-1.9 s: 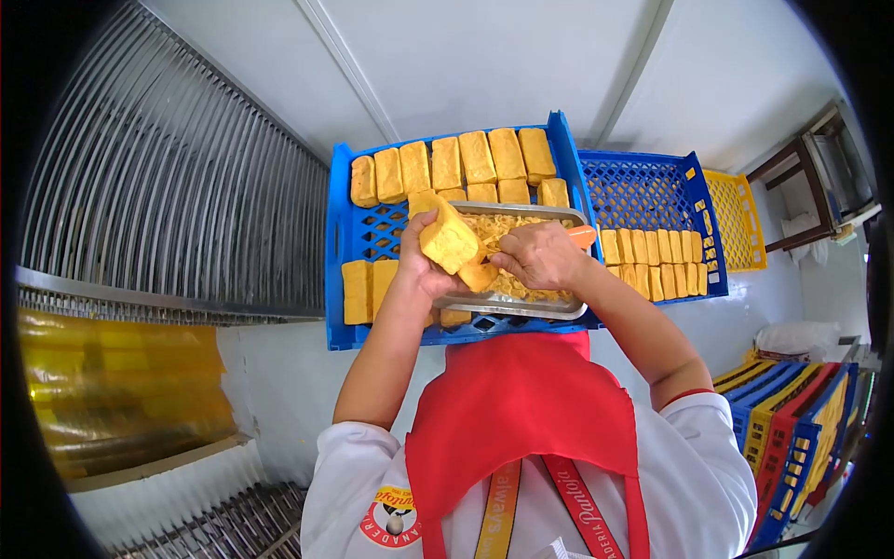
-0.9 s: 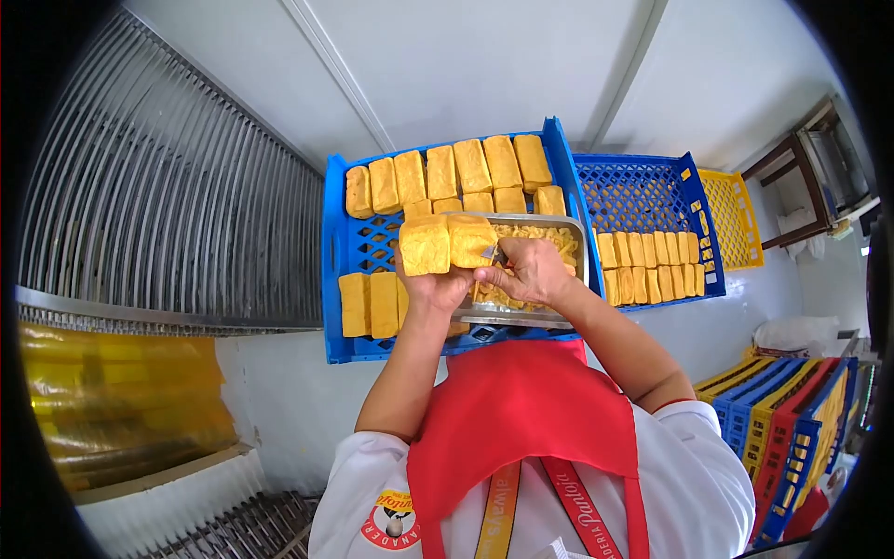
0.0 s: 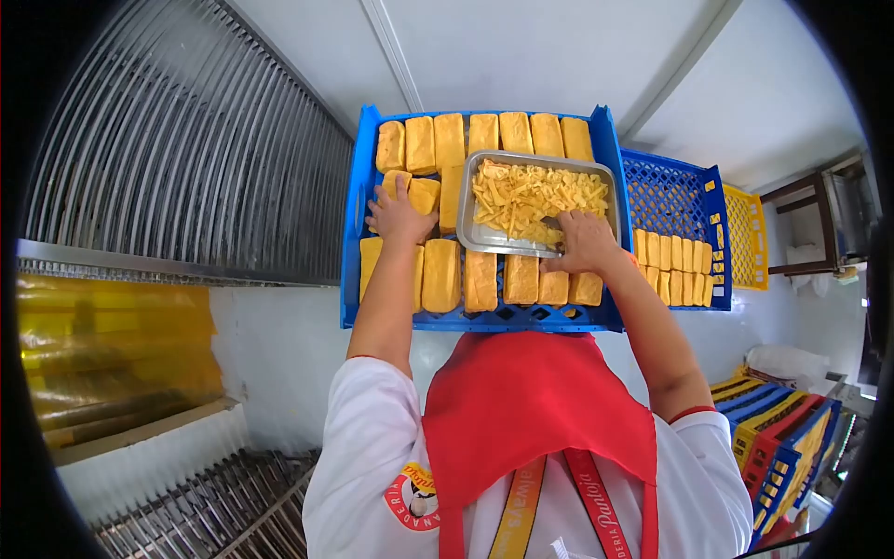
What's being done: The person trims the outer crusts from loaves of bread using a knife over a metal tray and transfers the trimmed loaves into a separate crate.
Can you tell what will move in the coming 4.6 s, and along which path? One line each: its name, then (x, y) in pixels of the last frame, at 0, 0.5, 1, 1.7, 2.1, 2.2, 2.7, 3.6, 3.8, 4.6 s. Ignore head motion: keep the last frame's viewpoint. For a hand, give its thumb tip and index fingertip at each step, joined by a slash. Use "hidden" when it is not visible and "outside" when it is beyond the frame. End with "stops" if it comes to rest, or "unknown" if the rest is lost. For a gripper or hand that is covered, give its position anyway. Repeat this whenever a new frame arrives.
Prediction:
row of four yellow loaves: (427, 275) (417, 276) (418, 281) (414, 302) (631, 400) (696, 406) (721, 301) (639, 208) stops
left hand: (432, 217)/(396, 178) (426, 289)/(382, 248) (421, 298)/(370, 250) (359, 282)/(371, 278) (561, 412)/(527, 328) (654, 421)/(620, 339) (700, 282)/(688, 268) (618, 206)/(611, 200) (614, 223)/(603, 214) (467, 297)/(442, 276)
right hand: (548, 267)/(565, 225) (461, 301)/(475, 264) (464, 283)/(500, 250) (483, 294)/(470, 298) (652, 383)/(636, 344) (693, 396)/(682, 356) (730, 329)/(724, 316) (656, 218)/(657, 210) (654, 229)/(656, 219) (718, 296)/(714, 292)

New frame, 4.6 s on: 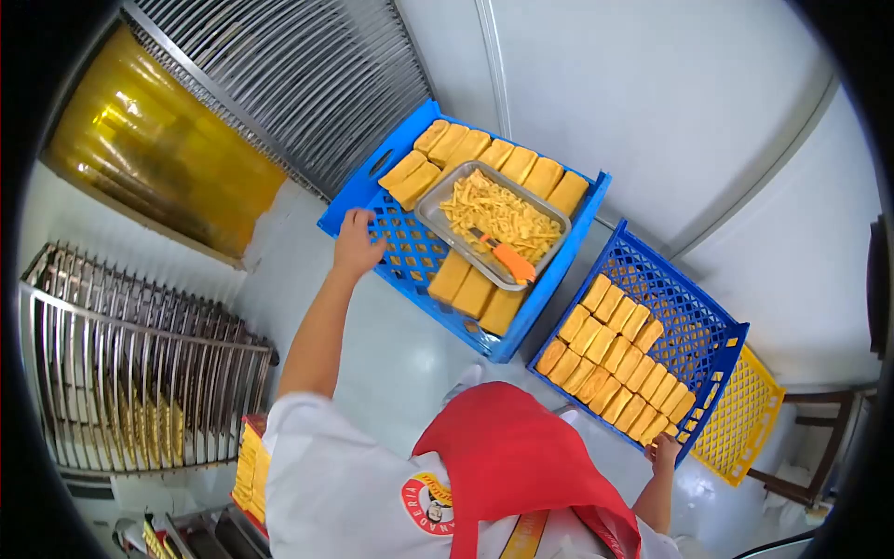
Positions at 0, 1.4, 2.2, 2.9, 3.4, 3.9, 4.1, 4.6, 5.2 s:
orange-handled knife: (504, 256) (504, 256) (504, 256) (504, 256) (491, 238) (504, 230) (504, 230) (503, 230) (492, 233)
metal tray of crust trimmings: (493, 224) (493, 224) (493, 224) (493, 224) (495, 217) (510, 198) (511, 198) (506, 200) (501, 204)
pair of yellow loaves: (409, 177) (571, 317) (683, 352) (665, 347) stops
yellow bread loaf: hidden hidden hidden hidden hidden (447, 216) (447, 216) (441, 215) (397, 206)
yellow bread loaf: (438, 187) (438, 187) (438, 187) (438, 187) (438, 187) (436, 189) (438, 189) (427, 189) (385, 194)
left hand: (382, 239)/(374, 215) (571, 306)/(596, 319) (516, 359)/(541, 316) (529, 361)/(543, 312) (428, 201)/(427, 208) (448, 209)/(437, 184) (456, 218)/(438, 180) (447, 228)/(432, 178) (384, 224)/(388, 174)
right hand: (658, 440)/(658, 435) (530, 346)/(577, 307) (682, 353)/(695, 363) (650, 282)/(654, 277) (480, 269)/(492, 248) (481, 250)/(494, 244) (479, 247)/(494, 242) (476, 250)/(489, 243) (480, 258)/(482, 252)

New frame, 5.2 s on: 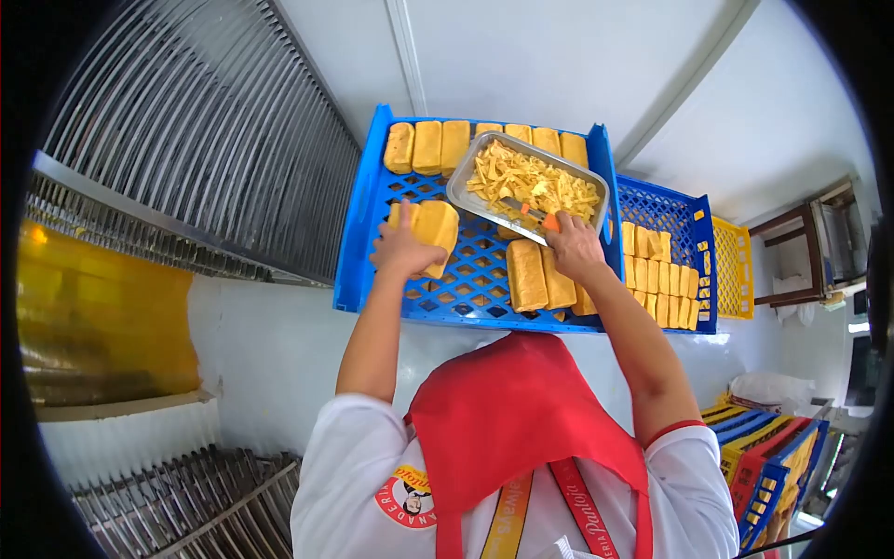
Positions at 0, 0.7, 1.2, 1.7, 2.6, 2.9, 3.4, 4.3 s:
orange-handled knife: (543, 219) (461, 278) (521, 267) (519, 272) (499, 254) (496, 274) (506, 264) (497, 249)
metal tray of crust trimmings: (529, 187) (445, 256) (440, 249) stops
yellow bread loaf: (436, 235) (382, 256) (447, 247) (448, 240) (457, 248) (452, 244) (448, 243) (461, 237)
yellow bread loaf: (402, 228) (402, 281) (413, 241) (404, 233) stops
left hand: (434, 263)/(397, 203) (382, 275)/(382, 239) (452, 280)/(415, 215) (456, 260)/(422, 211) (454, 249)/(442, 225) (451, 237)/(444, 219) (436, 220)/(448, 226) (451, 208)/(459, 223)
right hand: (556, 248)/(551, 241) (477, 307)/(474, 297) (522, 276)/(523, 264) (519, 269)/(513, 264) (489, 232)/(493, 255) (483, 247)/(486, 270) (494, 244)/(489, 258) (483, 242)/(502, 250)

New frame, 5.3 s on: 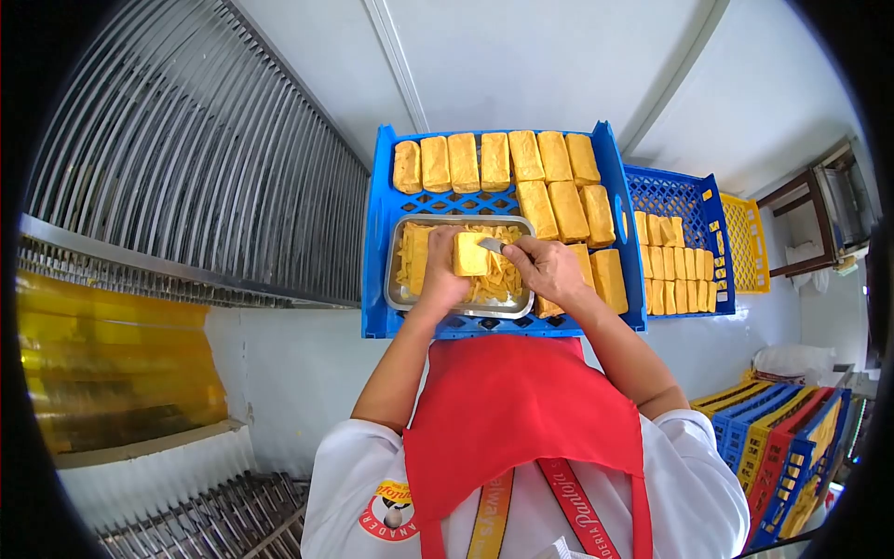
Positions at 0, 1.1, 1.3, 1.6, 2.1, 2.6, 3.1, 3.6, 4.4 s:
orange-handled knife: (510, 253) (517, 261) (556, 236) (591, 219) (498, 264) (496, 275) (503, 265) (500, 269) (593, 232)
yellow bread loaf: (471, 254) (480, 242) (529, 228) (588, 207) (576, 217) (576, 217) (576, 217) (576, 217) (589, 206)
yellow bread loaf: (416, 257) (416, 257) (423, 255) (439, 251) (463, 268) (467, 267) (456, 270) (464, 270) (514, 228)
left hand: (471, 262)/(465, 235) (488, 268)/(477, 234) (480, 251)/(439, 216) (445, 266)/(414, 237) (459, 283)/(452, 248) (460, 275)/(453, 246) (432, 243)/(442, 242) (442, 238)/(458, 242) (538, 228)/(498, 208)
right hand: (507, 251)/(517, 255) (498, 281)/(510, 233) (532, 253)/(554, 216) (578, 221)/(602, 203) (490, 261)/(503, 267) (477, 269)/(495, 284) (494, 263)/(501, 266) (479, 272)/(499, 273) (588, 240)/(600, 218)

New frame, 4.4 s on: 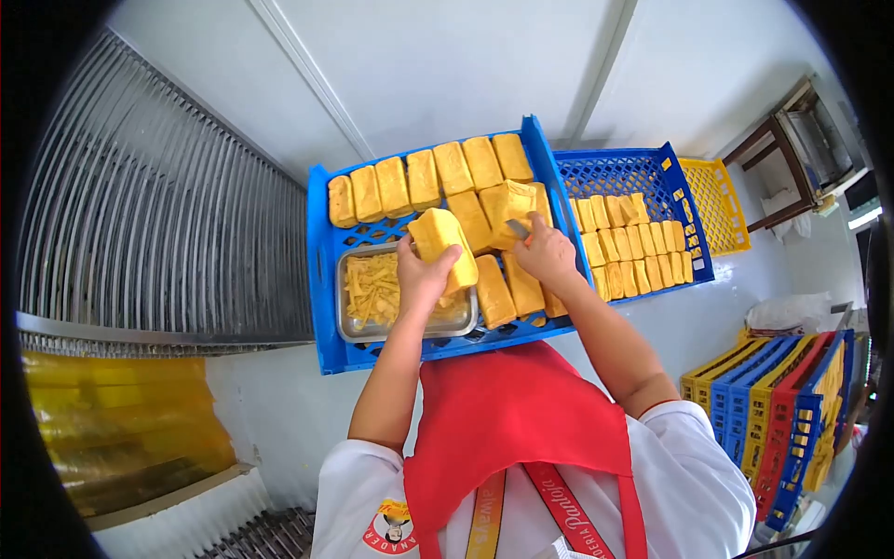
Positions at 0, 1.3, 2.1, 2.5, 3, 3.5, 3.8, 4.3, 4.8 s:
orange-handled knife: (525, 235) (630, 263) (679, 223) (657, 213) (634, 230) (650, 292) (658, 295) (628, 286) (595, 284)
yellow bread loaf: (513, 211) (614, 178) (677, 193) (661, 202) stops
yellow bread loaf: (443, 247) (586, 203) (664, 198) (649, 204) stops
yellow bread loaf: (493, 291) (493, 291) (493, 291) (493, 291) (493, 291) (493, 291) (493, 291) (493, 280) (510, 303)
left hand: (459, 246)/(421, 232) (588, 206)/(561, 194) (565, 235)/(544, 197) (577, 227)/(547, 196) (569, 234)/(541, 201) (586, 214)/(562, 191) (462, 232)/(457, 228) (494, 306)/(510, 284) (506, 323)/(504, 277)
right hand: (520, 245)/(532, 219) (622, 206)/(622, 187) (672, 201)/(681, 197) (653, 214)/(660, 206) (636, 233)/(634, 229) (651, 262)/(646, 273) (664, 264)/(656, 269) (622, 254)/(613, 267) (577, 252)/(574, 267)

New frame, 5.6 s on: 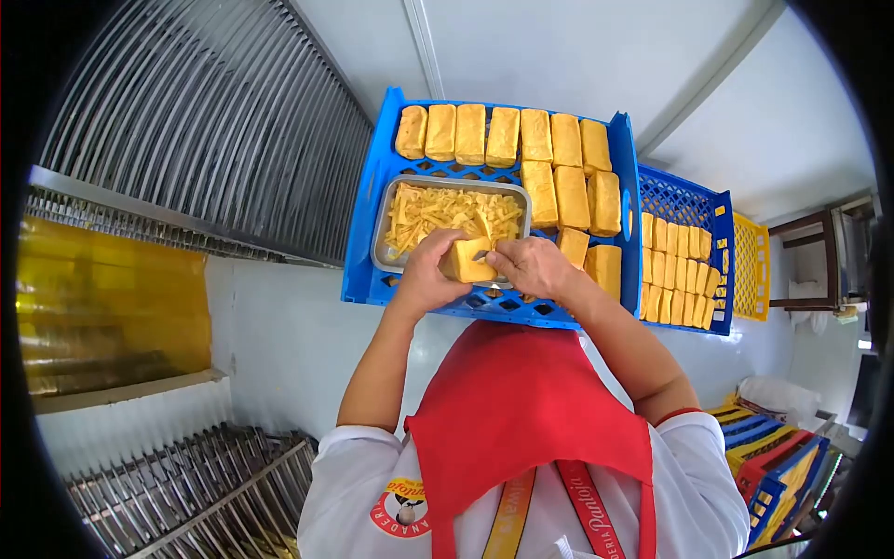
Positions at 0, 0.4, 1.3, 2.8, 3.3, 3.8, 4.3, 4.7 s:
orange-handled knife: (500, 259) (494, 243) (499, 248) (539, 261) (623, 283) (625, 289) (530, 239) (488, 253)
yellow bread loaf: (471, 260) (467, 244) (469, 228) (449, 224) (558, 184) (573, 184) stops
yellow bread loaf: (571, 252) (571, 252) (571, 252) (571, 252) (571, 252) (567, 264) (487, 250) (451, 255)
left hand: (470, 281)/(466, 238) (463, 269)/(455, 225) (483, 248)/(450, 218) (431, 203)/(441, 209) (572, 190)/(536, 145) (564, 289)/(551, 231) (473, 272)/(469, 232) (451, 267)/(435, 238)
right hand: (488, 261)/(505, 264) (487, 240)/(504, 250) (470, 256)/(503, 260) (488, 273)/(509, 251) (622, 241)/(612, 254) (621, 254)/(613, 267) (528, 235)/(534, 250) (489, 248)/(503, 259)

